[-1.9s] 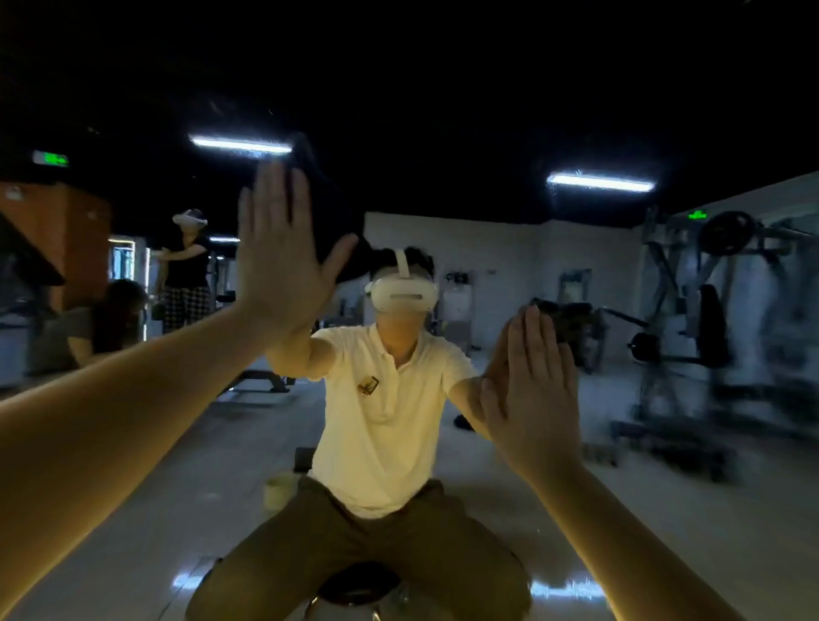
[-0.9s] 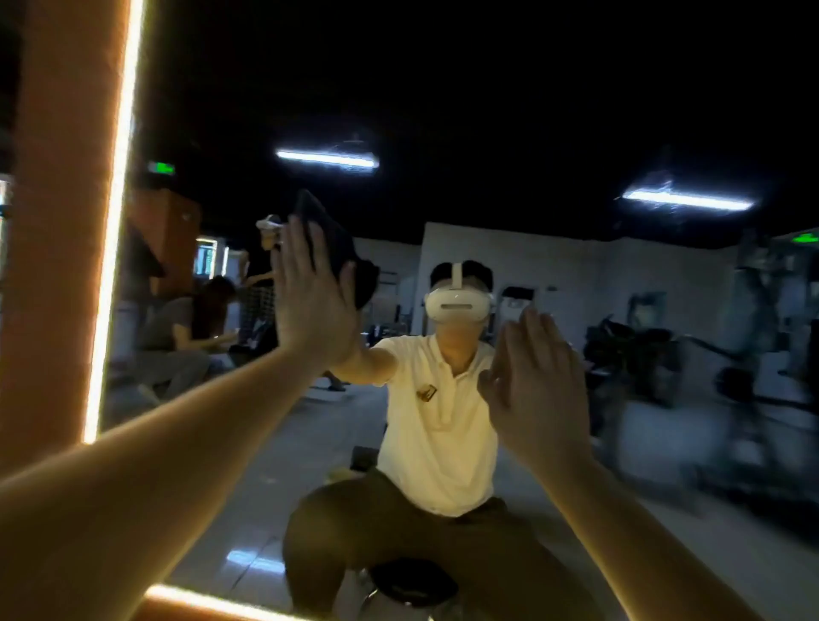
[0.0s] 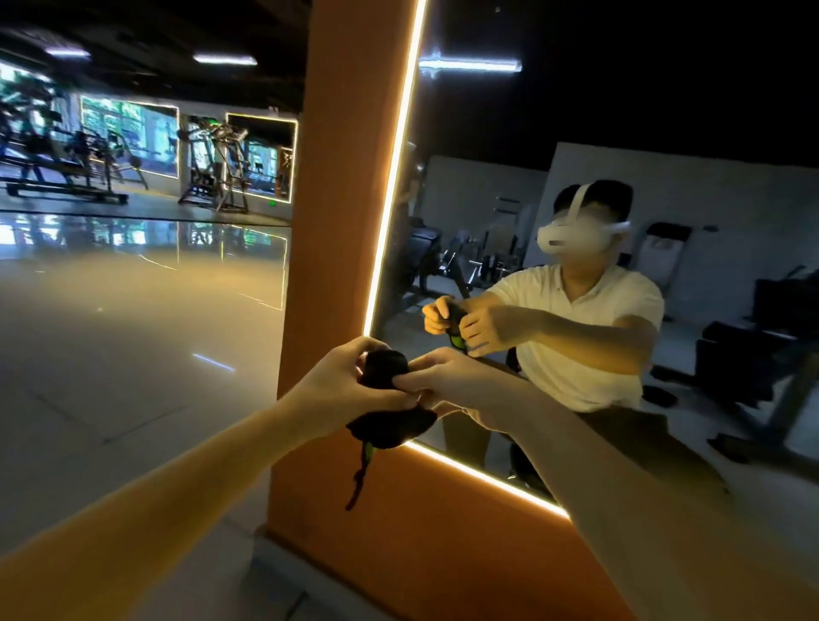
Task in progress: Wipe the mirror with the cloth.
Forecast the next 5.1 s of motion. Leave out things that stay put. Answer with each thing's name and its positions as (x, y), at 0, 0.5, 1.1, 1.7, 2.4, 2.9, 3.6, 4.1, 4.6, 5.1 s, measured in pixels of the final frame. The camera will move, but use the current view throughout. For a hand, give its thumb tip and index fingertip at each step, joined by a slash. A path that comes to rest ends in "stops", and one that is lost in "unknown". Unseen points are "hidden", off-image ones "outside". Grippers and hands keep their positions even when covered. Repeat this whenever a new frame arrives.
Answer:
black and green cloth: (389, 399) (298, 443) outside hidden hidden hidden hidden hidden hidden hidden
left hand: (411, 399)/(396, 356) (287, 423)/(281, 408) outside unknown
right hand: (392, 380)/(390, 386) (302, 449)/(291, 438) outside unknown

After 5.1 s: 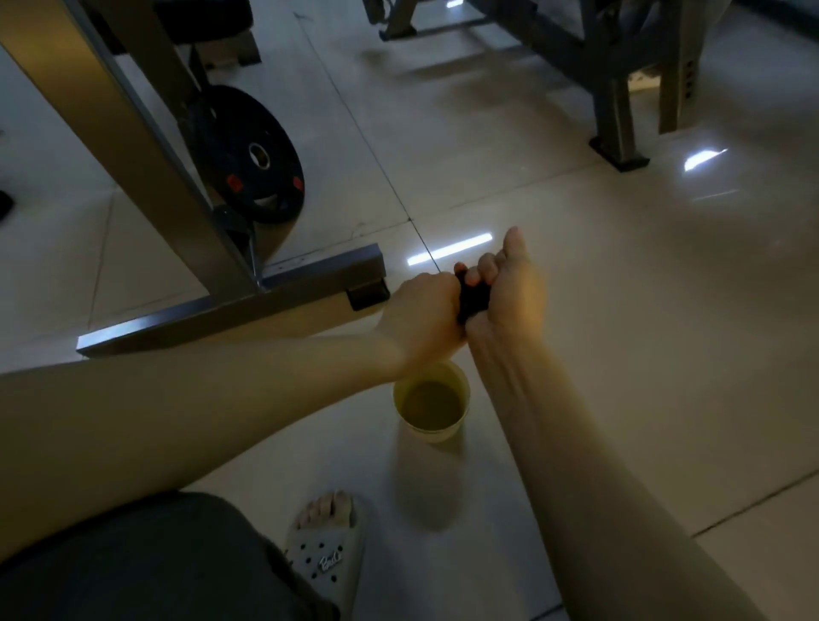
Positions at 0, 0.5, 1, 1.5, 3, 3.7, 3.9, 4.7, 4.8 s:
black and green cloth: (470, 298) (441, 316) (437, 337) (438, 335) (432, 341) (445, 345) (459, 353) (704, 430) outside
left hand: (467, 305)/(460, 320) (449, 343)/(444, 337) (444, 371)/(446, 357) (451, 340)/(433, 329) (454, 365)/(437, 361) (464, 372)/(444, 367) (461, 379)/(467, 374) (656, 427)/(689, 392) (782, 500)/outside
right hand: (505, 233)/(497, 260) (453, 247)/(467, 286) (424, 277)/(445, 305) (466, 279)/(465, 300) (426, 282)/(444, 310) (443, 285)/(459, 316) (460, 300)/(459, 327) (758, 449)/(766, 430) outside

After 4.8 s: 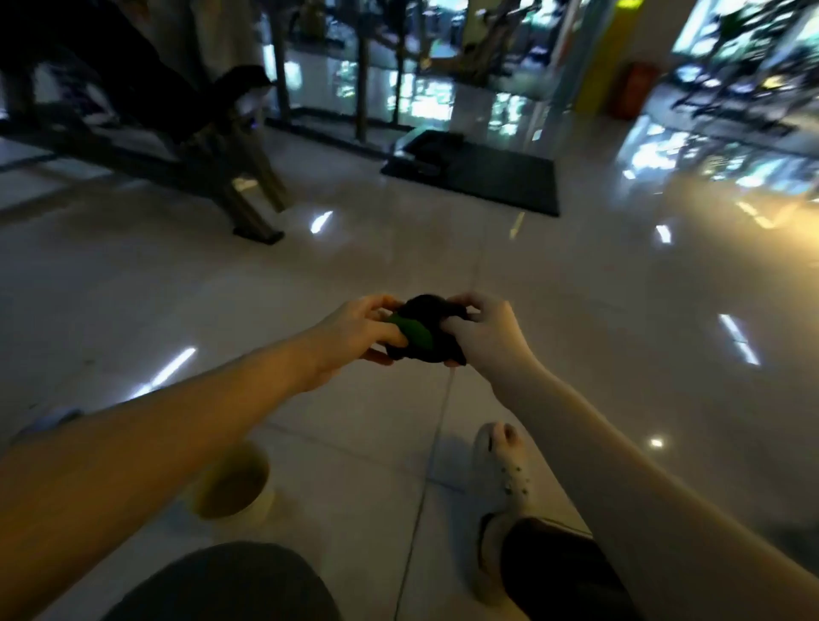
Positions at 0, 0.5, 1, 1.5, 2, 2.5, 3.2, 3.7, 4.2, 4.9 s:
black and green cloth: (426, 329) outside hidden hidden hidden hidden hidden hidden hidden hidden
left hand: (402, 340)/(411, 316) outside unknown
right hand: (445, 321)/(443, 310) outside unknown

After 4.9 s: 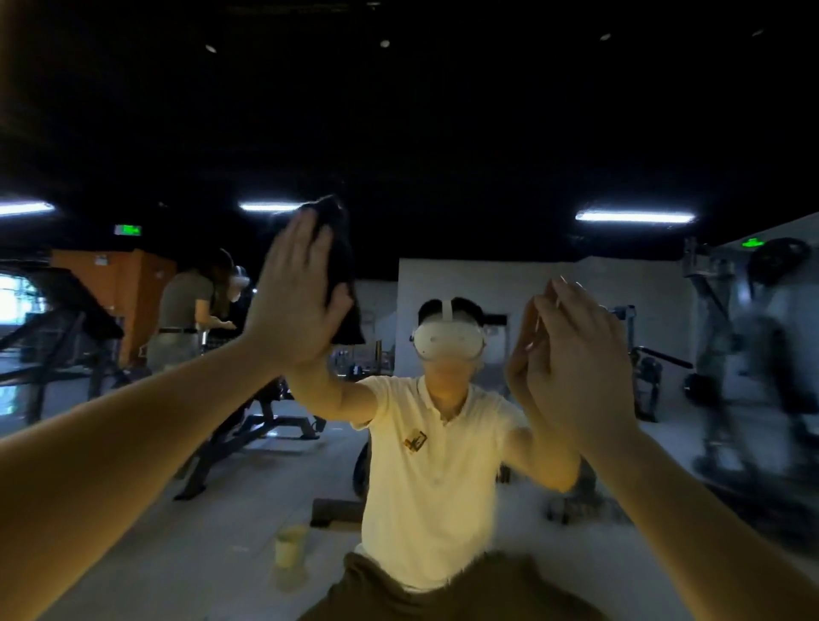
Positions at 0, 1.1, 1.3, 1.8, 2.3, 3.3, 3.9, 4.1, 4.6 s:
black and green cloth: (322, 266) (410, 428) (359, 444) (556, 495) (330, 567) outside outside outside outside
left hand: (343, 282)/(320, 234) (442, 443)/(425, 379) (392, 448)/(355, 394) (571, 518)/(574, 454) (368, 573)/(319, 522) outside outside outside outside
right hand: (539, 340)/(544, 307) (550, 408)/(554, 357) (568, 435)/(570, 382) (620, 517)/(616, 451) (599, 615)/(588, 538) outside/(570, 581) outside/(564, 584) outside/(546, 580) outside/(471, 617)

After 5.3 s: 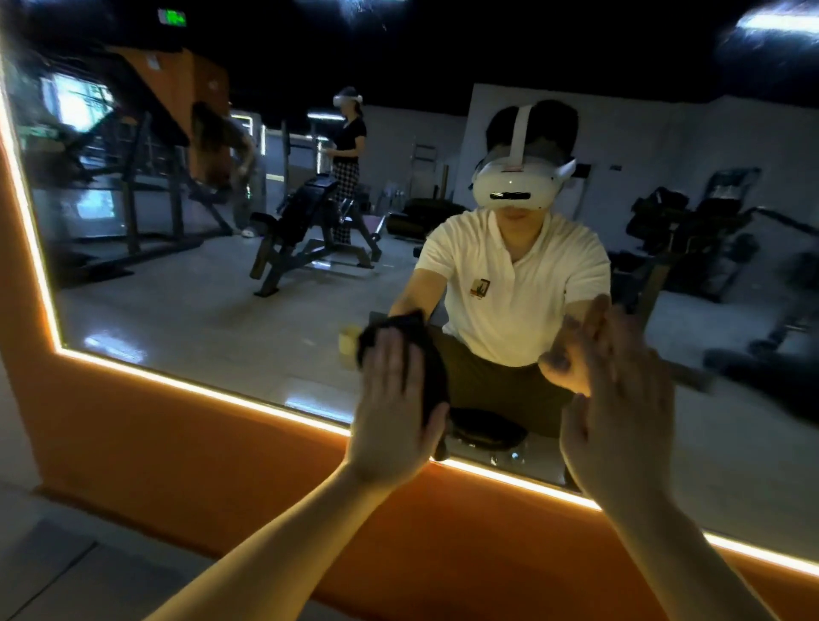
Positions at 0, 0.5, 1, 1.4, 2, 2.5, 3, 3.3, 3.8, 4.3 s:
black and green cloth: (407, 369) (497, 245) (646, 141) outside outside outside (588, 214) outside outside (579, 373)
left hand: (442, 396)/(415, 339) (527, 262)/(508, 197) (678, 172)/(682, 72) outside outside outside (634, 208)/(575, 148) outside outside (609, 377)/(555, 328)
right hand: (582, 395)/(586, 327) (636, 364)/(637, 296) outside outside outside outside outside outside outside outside

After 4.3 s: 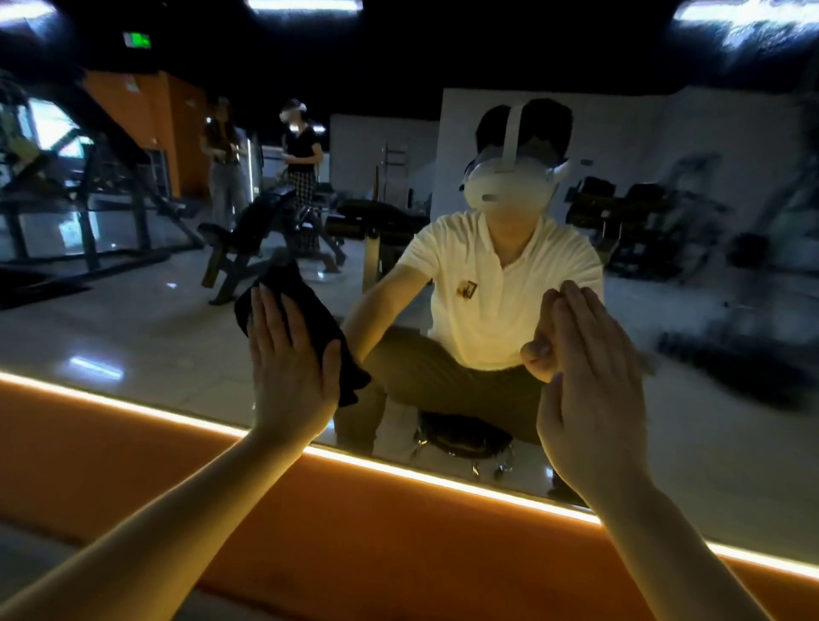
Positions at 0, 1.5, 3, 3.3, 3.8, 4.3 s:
black and green cloth: (301, 333) (436, 417) (246, 396) (227, 399) (283, 439) (506, 495)
left hand: (328, 335)/(279, 293) (463, 467)/(470, 405) (255, 423)/(241, 371) (240, 424)/(216, 380) (281, 460)/(284, 449) (498, 524)/(511, 506)
right hand: (558, 368)/(564, 301) (565, 418)/(538, 369) (417, 427)/(416, 385) (421, 431)/(418, 386) (463, 452)/(454, 412) (648, 464)/(630, 425)

